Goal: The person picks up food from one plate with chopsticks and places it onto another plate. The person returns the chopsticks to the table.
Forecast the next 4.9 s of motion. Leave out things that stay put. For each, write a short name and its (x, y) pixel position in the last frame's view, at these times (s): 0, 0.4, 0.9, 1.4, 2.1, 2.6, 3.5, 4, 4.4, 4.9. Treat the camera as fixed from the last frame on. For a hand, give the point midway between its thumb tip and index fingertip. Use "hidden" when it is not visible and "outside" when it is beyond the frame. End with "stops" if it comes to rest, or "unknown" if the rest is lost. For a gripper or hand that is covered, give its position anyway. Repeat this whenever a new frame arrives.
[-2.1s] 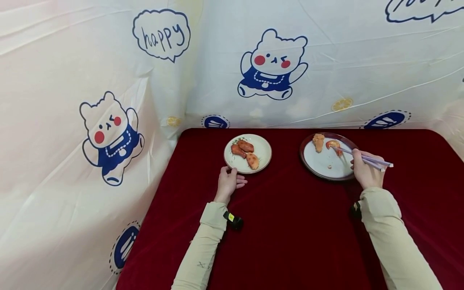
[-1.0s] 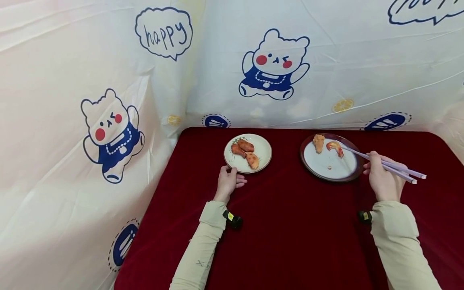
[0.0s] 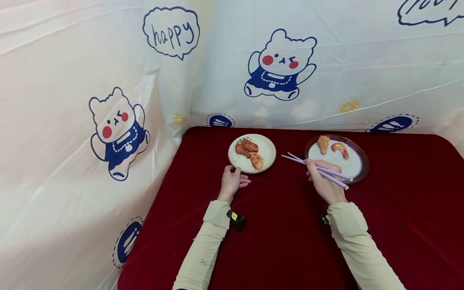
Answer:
purple chopsticks: (318, 169) (302, 165) (277, 163) (269, 161) (267, 162) (271, 164) (267, 166) (268, 167) (270, 167) (272, 166)
right hand: (300, 163) (283, 162) (259, 159) (253, 157) (250, 159) (254, 161) (251, 162) (252, 164) (254, 165) (257, 164)

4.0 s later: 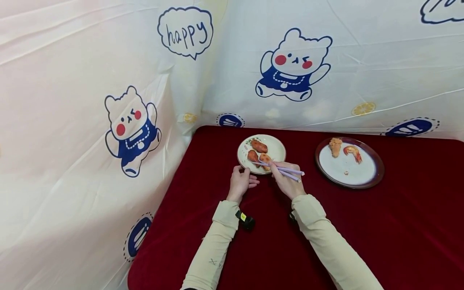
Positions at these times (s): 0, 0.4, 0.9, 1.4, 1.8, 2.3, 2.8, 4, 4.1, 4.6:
purple chopsticks: (278, 168) (280, 168) (282, 168) (291, 169) (291, 169) (295, 170) (312, 169) (362, 175) (363, 175) (363, 179)
brown chicken drumstick: (253, 156) (254, 156) (256, 153) (263, 152) (263, 152) (265, 151) (280, 147) (328, 145) (328, 145) (328, 153)
right hand: (262, 165) (264, 166) (267, 165) (275, 166) (275, 166) (278, 165) (295, 161) (346, 163) (347, 164) (345, 169)

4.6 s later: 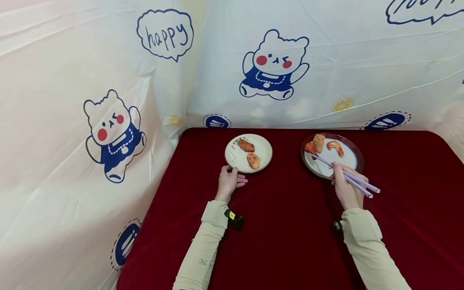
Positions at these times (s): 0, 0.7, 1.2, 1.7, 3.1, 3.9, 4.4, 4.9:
purple chopsticks: (344, 172) (343, 174) (342, 174) (341, 172) (345, 177) (360, 173) (333, 155) (297, 158)
right hand: (327, 164) (327, 166) (325, 167) (325, 169) (328, 171) (339, 162) (313, 144) (278, 150)

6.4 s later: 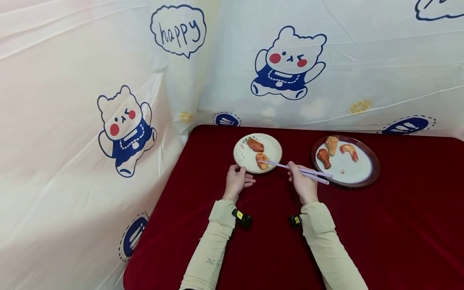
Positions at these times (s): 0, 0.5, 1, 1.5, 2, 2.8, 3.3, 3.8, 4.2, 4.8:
purple chopsticks: (297, 170) (291, 172) (281, 176) (287, 171) (291, 170) (294, 171) (297, 171) (298, 171) (300, 169) (303, 168)
right hand: (282, 166) (273, 169) (263, 170) (271, 167) (277, 166) (279, 166) (281, 166) (282, 166) (285, 164) (289, 162)

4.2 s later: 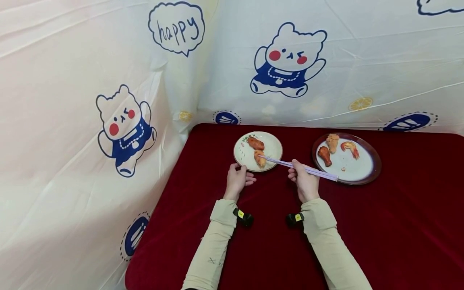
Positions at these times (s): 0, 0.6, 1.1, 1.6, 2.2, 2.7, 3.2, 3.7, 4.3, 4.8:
purple chopsticks: (300, 168) (303, 166) (313, 165) (339, 166) (386, 176) (401, 184) (399, 190) (395, 189) stops
golden chicken piece: (260, 159) (262, 155) (271, 150) (291, 145) (335, 145) (349, 152) (345, 160) stops
right hand: (285, 163) (289, 161) (302, 157) (328, 159) (375, 166) (391, 174) (386, 178) (384, 178) (382, 177) (378, 177)

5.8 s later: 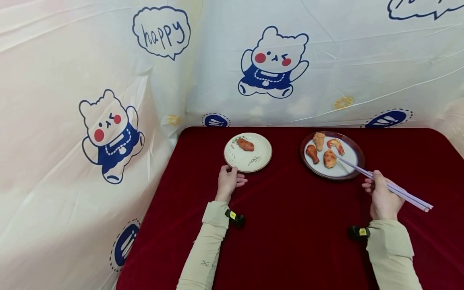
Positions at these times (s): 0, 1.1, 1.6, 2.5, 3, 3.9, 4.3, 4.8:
purple chopsticks: (383, 183) (358, 174) (311, 167) (279, 151) (277, 148) (267, 151) (266, 153) (273, 158)
brown chicken wing: (246, 145) (246, 145) (246, 145) (246, 145) (245, 145) (237, 154) (237, 154) (241, 156)
right hand: (367, 171) (341, 164) (293, 162) (264, 148) (262, 143) (250, 149) (250, 152) (258, 155)

